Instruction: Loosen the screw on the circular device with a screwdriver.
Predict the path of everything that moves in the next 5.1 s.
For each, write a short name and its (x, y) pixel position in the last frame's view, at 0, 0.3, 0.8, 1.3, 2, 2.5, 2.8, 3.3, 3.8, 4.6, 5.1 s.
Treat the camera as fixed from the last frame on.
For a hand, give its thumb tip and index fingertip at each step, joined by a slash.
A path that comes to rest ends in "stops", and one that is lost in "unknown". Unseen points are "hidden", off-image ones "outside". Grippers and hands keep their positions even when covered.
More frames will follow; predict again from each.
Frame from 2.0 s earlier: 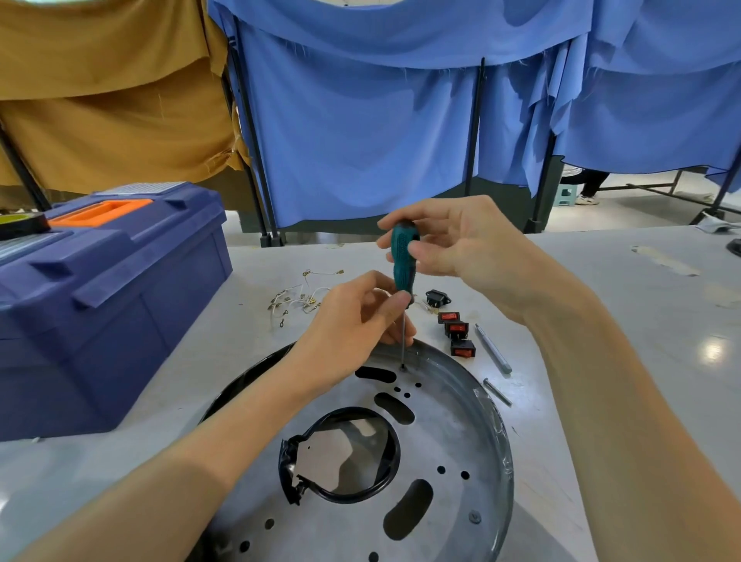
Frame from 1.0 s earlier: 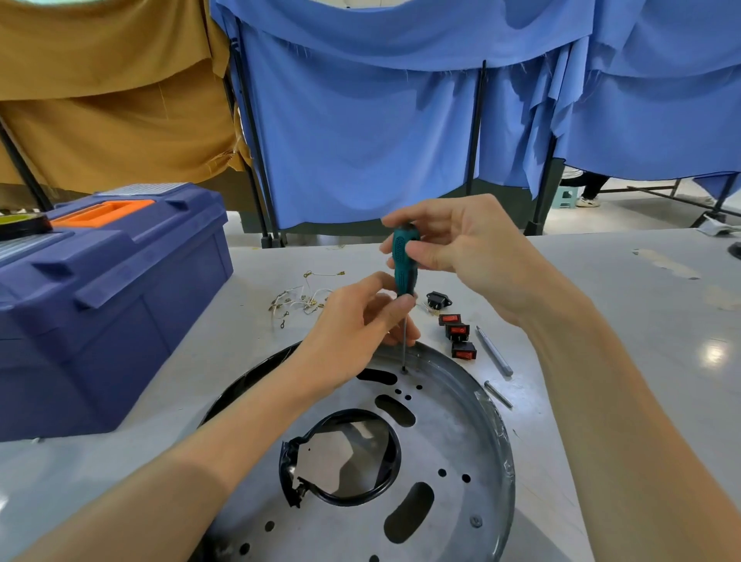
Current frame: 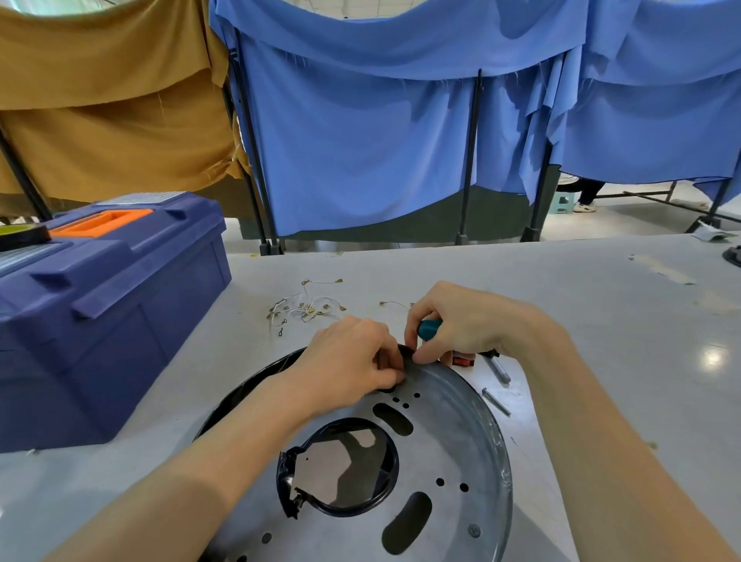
teal-handled screwdriver: (431, 331) (431, 333) (432, 334) (432, 335) (435, 334) (467, 312) (568, 373) (562, 377) (513, 364) (454, 324) (441, 334)
circular metal device with holes: (357, 474) (357, 475) (356, 474) (355, 474) (357, 473) (357, 473) (355, 473) (354, 473) (336, 465) (337, 467) (341, 473)
long metal screw: hidden hidden hidden hidden (399, 362) (421, 316) (496, 379) (498, 407) (492, 424) stops
left hand: (404, 370)/(405, 368) (403, 369)/(398, 369) (398, 362)/(399, 361) (391, 362)/(406, 359) (385, 334)/(398, 333) (383, 308)/(394, 298) (385, 338)/(394, 336) (385, 338)/(387, 344) (354, 334)/(348, 340) (385, 342)/(368, 345) (381, 348)/(374, 345)
right hand: (411, 358)/(409, 350) (412, 359)/(412, 352) (412, 360)/(415, 353) (413, 361)/(414, 356) (404, 358)/(412, 352) (429, 329)/(449, 339) (501, 389)/(529, 393) (492, 391)/(526, 398) (438, 386)/(456, 384) (414, 353)/(430, 347) (410, 359)/(418, 353)

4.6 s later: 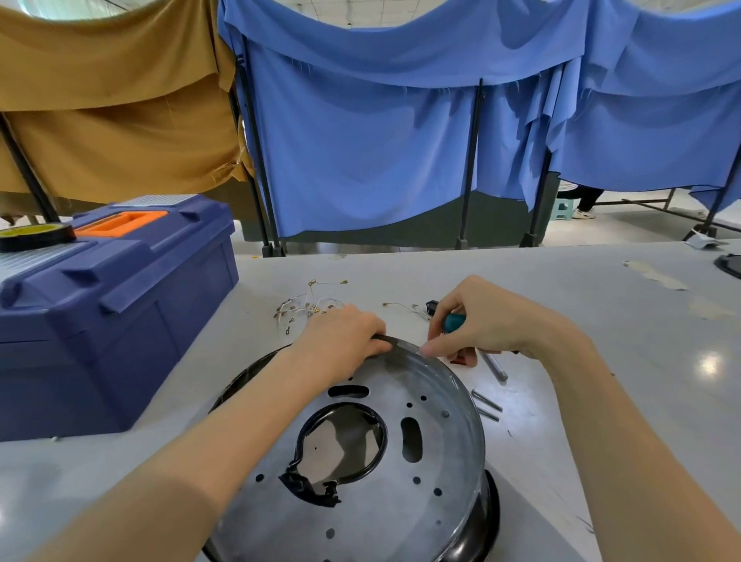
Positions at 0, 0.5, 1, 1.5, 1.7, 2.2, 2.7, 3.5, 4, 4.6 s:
teal-handled screwdriver: (455, 323) (443, 332) (430, 330) (470, 257) (440, 285) (427, 299) (422, 302) (400, 282) (391, 275) (392, 277)
circular metal device with holes: (345, 454) (348, 459) (354, 463) (367, 464) stops
long metal screw: (445, 414) (445, 414) (445, 414) (445, 414) (445, 414) (445, 414) (385, 369) stops
left hand: (389, 339)/(373, 342) (386, 346)/(378, 342) (395, 345)/(395, 341) (378, 338)/(377, 347) (376, 338)/(376, 349) (376, 336)/(382, 343) (377, 335)/(384, 339) (408, 298)/(405, 302) (392, 298)/(403, 305) (390, 298)/(399, 306)
right hand: (417, 350)/(432, 345) (413, 356)/(421, 350) (406, 350)/(401, 343) (499, 187)/(488, 206) (457, 220)/(459, 241) (430, 244)/(440, 255) (418, 247)/(435, 254) (413, 261)/(394, 235) (391, 274)/(384, 219) (388, 273)/(376, 237)

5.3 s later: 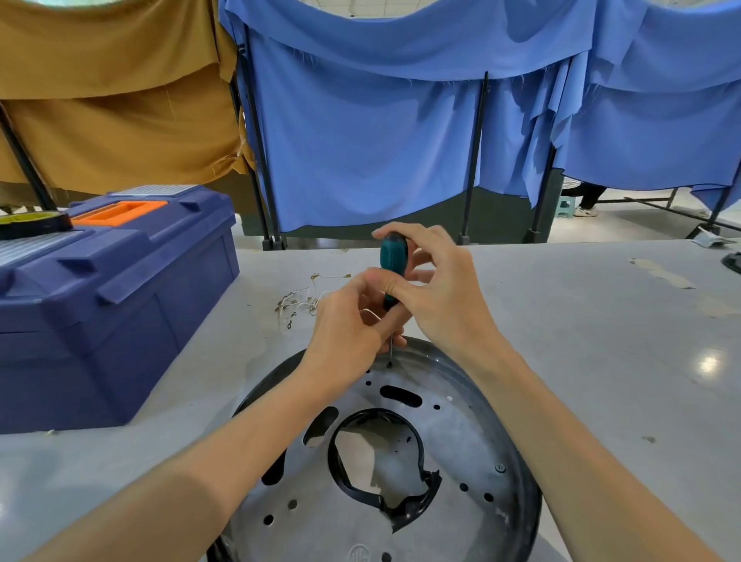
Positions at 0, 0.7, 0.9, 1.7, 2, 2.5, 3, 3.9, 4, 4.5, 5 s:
left hand: (405, 299)/(401, 289) (397, 294)/(406, 293) (407, 300)/(402, 289) (398, 290)/(406, 301) (398, 292)/(405, 295) (398, 293)/(409, 289) (392, 288)/(403, 296) (401, 295)/(403, 300) (407, 301)/(402, 297) (407, 298)/(402, 297) (398, 293)/(406, 301)
right hand: (364, 268)/(373, 227) (395, 270)/(382, 214) (368, 268)/(374, 229) (388, 266)/(380, 224) (389, 267)/(385, 213) (381, 266)/(394, 218) (388, 268)/(381, 225) (388, 267)/(381, 228) (373, 266)/(381, 229) (377, 261)/(383, 224) (385, 262)/(388, 215)

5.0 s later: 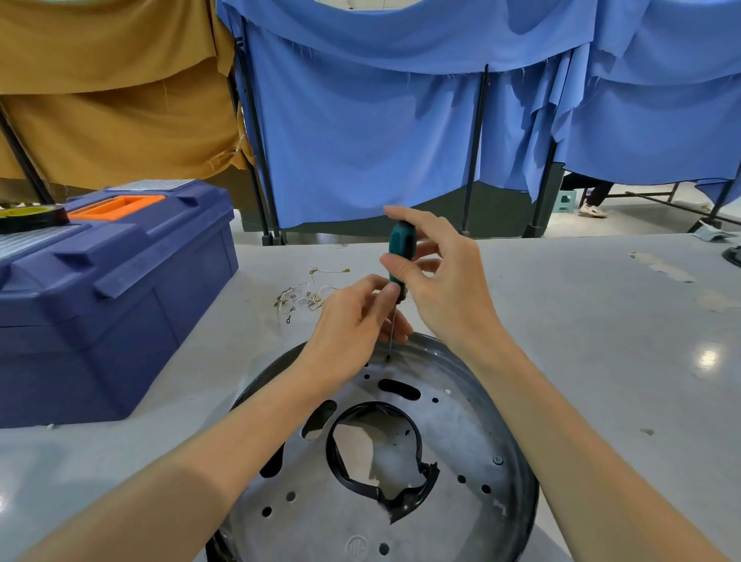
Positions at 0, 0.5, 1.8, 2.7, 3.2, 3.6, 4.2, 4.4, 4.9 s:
left hand: (396, 286)/(404, 294) (396, 285)/(407, 289) (393, 285)/(404, 285) (389, 291)/(403, 288) (403, 295)/(395, 284) (408, 301)/(397, 282) (386, 285)/(398, 294) (403, 291)/(395, 283) (389, 285)/(402, 288)

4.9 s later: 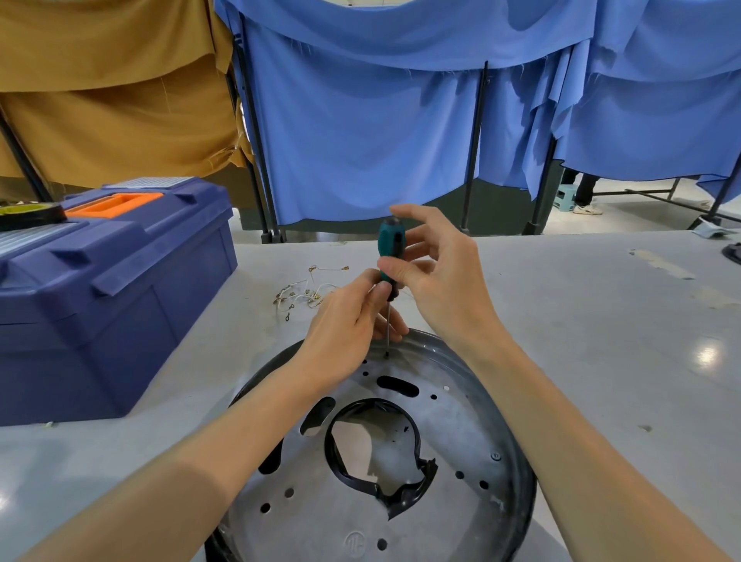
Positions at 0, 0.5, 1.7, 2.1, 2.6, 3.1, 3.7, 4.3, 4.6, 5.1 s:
left hand: (387, 282)/(400, 285) (386, 281)/(396, 288) (389, 286)/(394, 286) (391, 286)/(401, 283) (399, 290)/(406, 274) (388, 287)/(400, 284) (389, 286)/(399, 282) (400, 292)/(396, 283) (401, 292)/(396, 284) (388, 282)/(402, 286)
right hand: (381, 258)/(388, 211) (386, 256)/(390, 206) (381, 257)/(382, 211) (374, 257)/(381, 213) (373, 260)/(380, 212) (391, 255)/(392, 205) (386, 253)/(391, 201) (365, 265)/(382, 208) (368, 258)/(381, 207) (382, 259)/(380, 216)

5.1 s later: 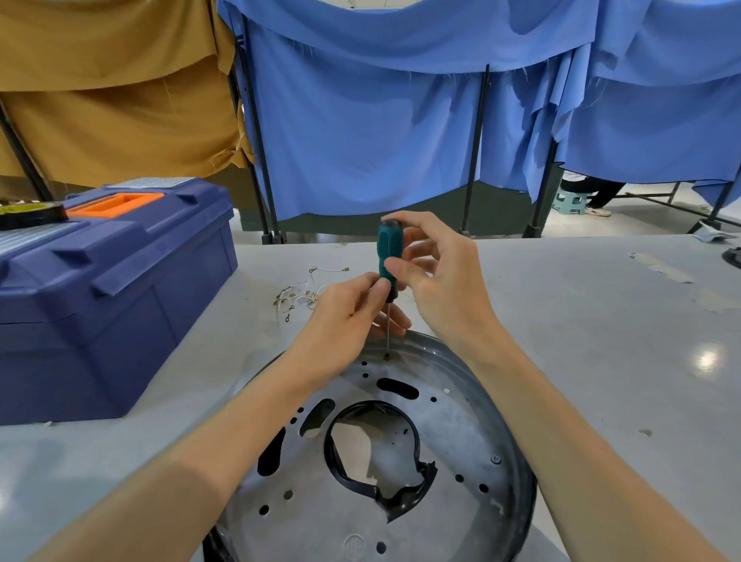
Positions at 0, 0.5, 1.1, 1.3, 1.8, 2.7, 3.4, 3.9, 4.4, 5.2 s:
teal-handled screwdriver: (389, 262) (393, 254) (398, 262) (398, 257) (397, 263) (402, 262) (408, 309) stops
left hand: (388, 284)/(403, 288) (397, 285)/(399, 284) (391, 290)/(398, 292) (402, 291)/(398, 283) (389, 290)/(399, 294) (403, 309)/(394, 304) (384, 344)/(393, 342) (381, 335)/(387, 332) (370, 332)/(395, 325) (365, 333)/(386, 323)
right hand: (383, 261)/(382, 218) (370, 259)/(387, 211) (382, 256)/(388, 219) (373, 260)/(396, 208) (385, 256)/(391, 211) (385, 254)/(392, 216) (405, 329)/(401, 328) (406, 332)/(407, 333) (415, 330)/(411, 325) (412, 329)/(417, 327)

